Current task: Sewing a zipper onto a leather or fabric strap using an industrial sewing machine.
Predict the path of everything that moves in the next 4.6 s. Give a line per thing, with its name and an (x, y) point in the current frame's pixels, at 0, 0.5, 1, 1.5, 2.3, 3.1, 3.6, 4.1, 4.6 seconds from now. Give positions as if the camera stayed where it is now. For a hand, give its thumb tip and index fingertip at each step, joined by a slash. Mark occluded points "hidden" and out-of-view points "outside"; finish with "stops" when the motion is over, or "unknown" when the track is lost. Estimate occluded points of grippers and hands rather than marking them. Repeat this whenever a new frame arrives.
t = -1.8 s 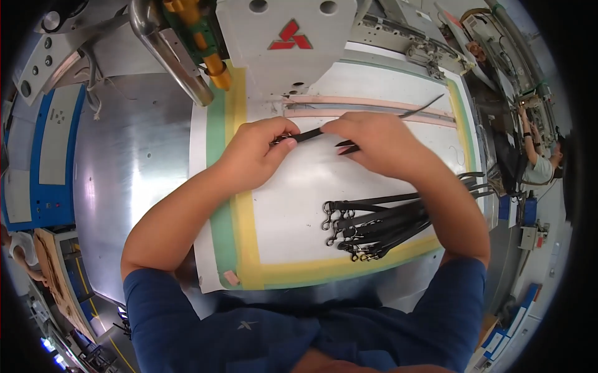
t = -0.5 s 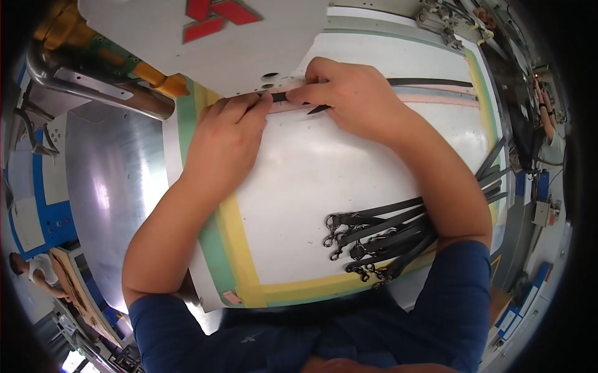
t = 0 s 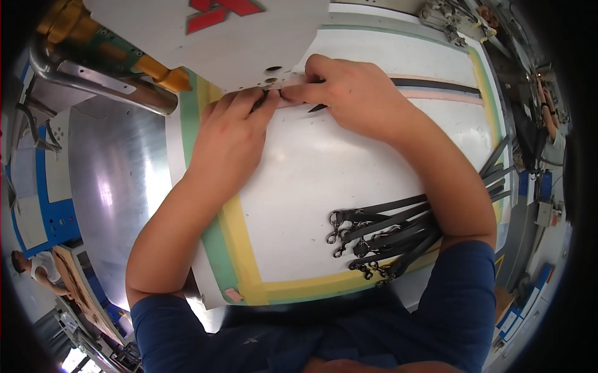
black strap with metal snap hook: (391, 82) (401, 86) (370, 81) (386, 80) (396, 87) (393, 86) stops
black thread snips: (320, 107) hidden hidden hidden (386, 105) (333, 114) (329, 112) stops
left hand: (254, 121)/(271, 94) (254, 119)/(274, 92) (249, 113)/(270, 88) (245, 114)/(265, 87) (267, 118)/(271, 85) (274, 131)/(269, 92) stops
right hand: (325, 94)/(294, 98) (289, 87)/(311, 73) (399, 81)/(412, 63) (473, 93)/(487, 89) (384, 110)/(376, 90) (336, 120)/(326, 90) (335, 114)/(322, 87) (339, 112)/(323, 86) (339, 110)/(322, 85)

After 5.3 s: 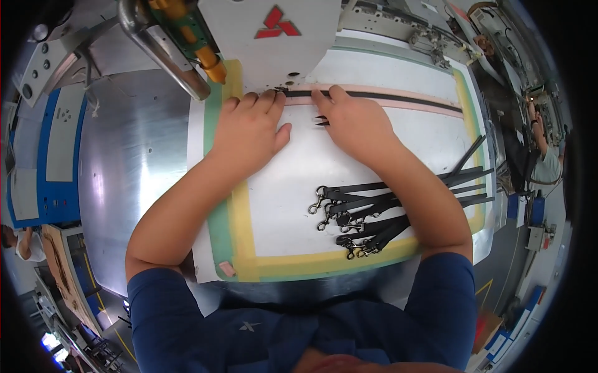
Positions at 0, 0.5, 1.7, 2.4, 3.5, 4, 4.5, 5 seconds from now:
black strap with metal snap hook: (378, 96) (382, 97) (374, 92) (363, 91) (367, 90) (361, 90) (370, 92) (371, 93)
black thread snips: (324, 120) (321, 117) (353, 112) (382, 113) (418, 116) (436, 119) stops
left hand: (282, 127)/(279, 96) (286, 124)/(283, 96) (310, 119)/(302, 92) (338, 120)/(314, 94) (393, 126)/(376, 94) (408, 128)/(388, 98) (420, 130)/(406, 98) (429, 134)/(419, 101)
right hand: (334, 116)/(322, 95) (331, 117)/(319, 94) (365, 109)/(353, 89) (394, 113)/(383, 92) (430, 114)/(416, 98) (445, 118)/(434, 104) stops

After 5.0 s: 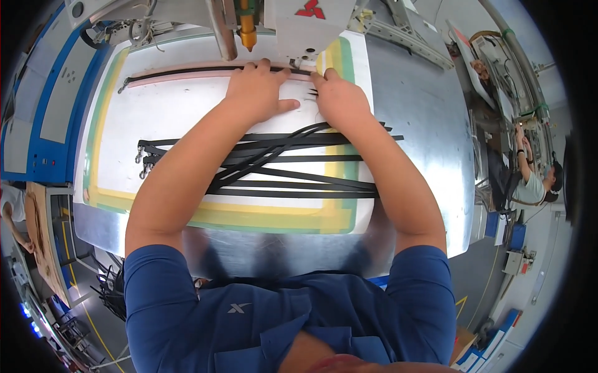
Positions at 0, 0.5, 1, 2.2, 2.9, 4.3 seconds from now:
black strap with metal snap hook: (215, 68) (210, 69) (215, 69) (242, 68) (298, 74) (371, 87)
black thread snips: (316, 92) (310, 92) (315, 92) (346, 89) hidden (324, 88)
bunch of black straps with snap hooks: (262, 161) (262, 161) (262, 161) (262, 161) (340, 171) (356, 164)
left hand: (294, 104)/(286, 71) (304, 108)/(297, 73) (210, 95)/(210, 71) (201, 93)/(192, 76) (267, 100)/(254, 77) (278, 88)/(279, 68)
right hand: (326, 92)/(319, 77) (317, 96)/(311, 82) (320, 94)/(316, 79) (341, 90)/(341, 79) (354, 191)/(354, 151) (329, 89)/(322, 78)

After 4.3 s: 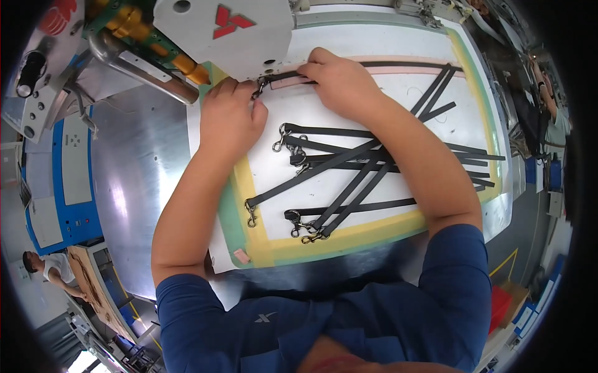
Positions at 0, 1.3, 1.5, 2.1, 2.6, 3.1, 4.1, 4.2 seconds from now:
black strap with metal snap hook: (366, 64) (367, 65) (368, 64) (366, 64) (371, 66) (369, 66) (344, 64) (345, 63)
black thread snips: (313, 83) (306, 92) (305, 92) (304, 90) (309, 88) (328, 84) (343, 80) (344, 80)
left hand: (259, 102)/(253, 79) (279, 104)/(263, 81) (281, 103)/(264, 79) (283, 103)/(266, 79) (287, 102)/(271, 86) (285, 101)/(274, 78) (304, 100)/(293, 76) (304, 100)/(293, 77)
right hand: (319, 82)/(307, 72) (315, 86)/(298, 81) (316, 85)/(294, 79) (314, 86)/(297, 80) (313, 84)/(297, 79) (335, 79)/(317, 72) (356, 78)/(336, 68) (359, 78)/(338, 69)

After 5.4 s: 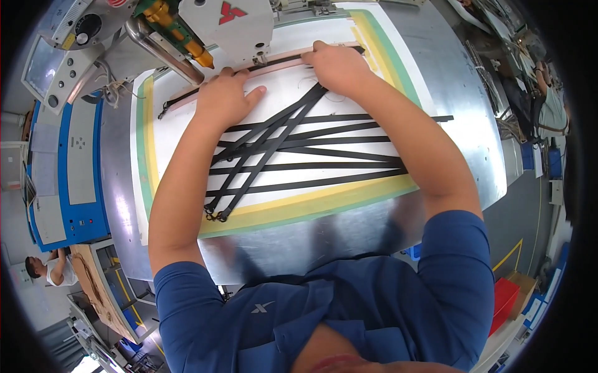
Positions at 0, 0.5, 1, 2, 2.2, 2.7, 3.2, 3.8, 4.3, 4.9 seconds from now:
black strap with metal snap hook: (257, 67) (254, 67) (239, 75) (209, 85) (205, 86) (210, 88) (200, 91) (197, 164) (200, 178) (328, 130)
left hand: (261, 89)/(248, 73) (284, 88)/(268, 68) (290, 88)/(273, 67) (296, 91)/(276, 64) (287, 94)/(270, 69) (138, 117)/(129, 118) (116, 129)/(119, 144) (130, 253)/(141, 261) (138, 268)/(152, 266) (212, 231)/(205, 231)
right hand: (324, 67)/(308, 61) (326, 68)/(309, 62) (335, 67)/(321, 61) (318, 73)/(305, 65) (318, 74)/(308, 68) (311, 84)/(316, 80) (306, 84)/(313, 75) (296, 80)/(287, 74) (274, 116)/(263, 93) (380, 102)/(368, 84)

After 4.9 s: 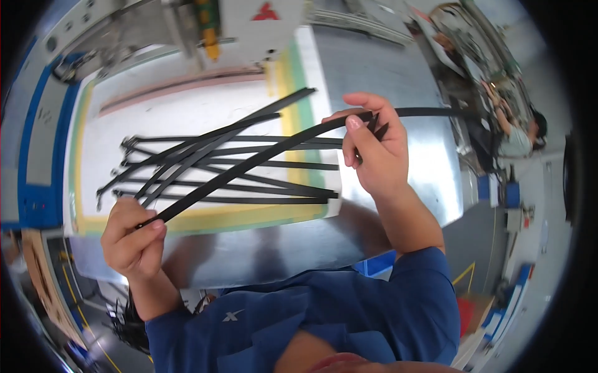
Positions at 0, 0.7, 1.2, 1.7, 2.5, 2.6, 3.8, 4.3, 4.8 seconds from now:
black strap with metal snap hook: (294, 140) (370, 144) (385, 165) (469, 264) (447, 234) (442, 234) hidden hidden hidden
black thread snips: (369, 135) (444, 162) (476, 191) (539, 270) hidden hidden (357, 150) (325, 131) (303, 113)
black strap with metal snap hook: (182, 147) hidden hidden hidden hidden hidden (232, 142) (269, 142) (272, 107)
left hand: (166, 230)/(159, 227) (167, 213)/(155, 211) (176, 208)/(164, 192) (195, 224)/(193, 196) (191, 188)/(191, 176) (193, 189)/(193, 176) (154, 188)/(147, 170) (170, 177)/(165, 170) (191, 114)/(189, 101)
right hand: (346, 121)/(337, 103) (426, 140)/(428, 124) (465, 165)/(468, 150) unknown

